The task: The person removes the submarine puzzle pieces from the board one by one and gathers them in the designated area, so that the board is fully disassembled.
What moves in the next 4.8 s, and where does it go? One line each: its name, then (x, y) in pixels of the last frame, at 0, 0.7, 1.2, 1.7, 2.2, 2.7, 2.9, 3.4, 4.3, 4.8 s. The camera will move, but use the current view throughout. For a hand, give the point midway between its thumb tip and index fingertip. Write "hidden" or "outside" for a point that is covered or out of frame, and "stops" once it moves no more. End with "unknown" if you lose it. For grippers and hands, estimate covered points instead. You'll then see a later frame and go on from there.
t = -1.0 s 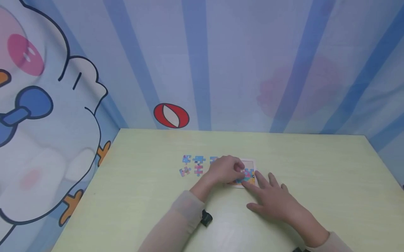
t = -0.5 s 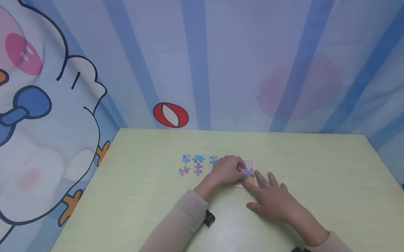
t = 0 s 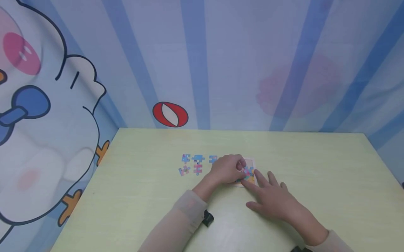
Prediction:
pink and blue puzzle piece: (249, 172) (249, 171) (245, 168) (226, 166) (215, 168) stops
left hand: (242, 167) (241, 165) (237, 162) (219, 160) (209, 163) (206, 164) (206, 163) (209, 162) (228, 172) (227, 175)

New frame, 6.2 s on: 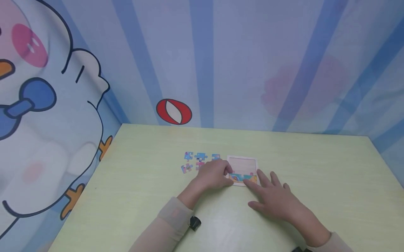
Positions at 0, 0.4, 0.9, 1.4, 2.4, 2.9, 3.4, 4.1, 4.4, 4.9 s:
orange and teal striped corner puzzle piece: (234, 178) (235, 176) (231, 176) (210, 177) (185, 180) stops
left hand: (229, 174) (229, 172) (226, 169) (207, 169) (183, 173) (187, 170) (202, 167) (229, 170) (234, 172) (236, 174)

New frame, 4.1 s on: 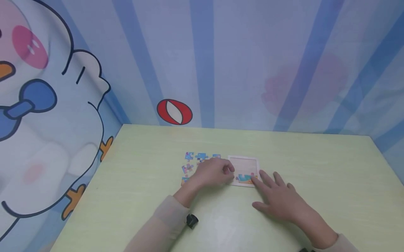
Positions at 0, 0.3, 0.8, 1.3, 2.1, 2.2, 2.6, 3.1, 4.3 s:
teal puzzle piece with orange edge: (243, 178) (243, 178) (244, 179) (244, 178) (244, 178) (244, 178) (232, 178) (214, 180) (203, 181)
left hand: (230, 170) (235, 173) (237, 175) (237, 175) (238, 174) (237, 174) (228, 174) (211, 175) (200, 175)

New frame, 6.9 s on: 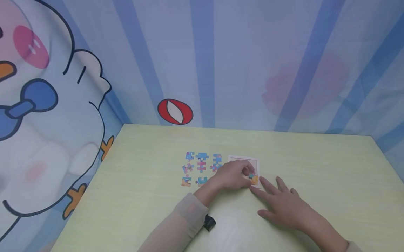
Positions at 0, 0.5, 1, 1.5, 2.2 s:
yellow and teal corner puzzle piece: (254, 179) (254, 178) (242, 176) (220, 175) (217, 181)
left hand: (248, 174) (247, 172) (235, 169) (216, 168) (213, 173)

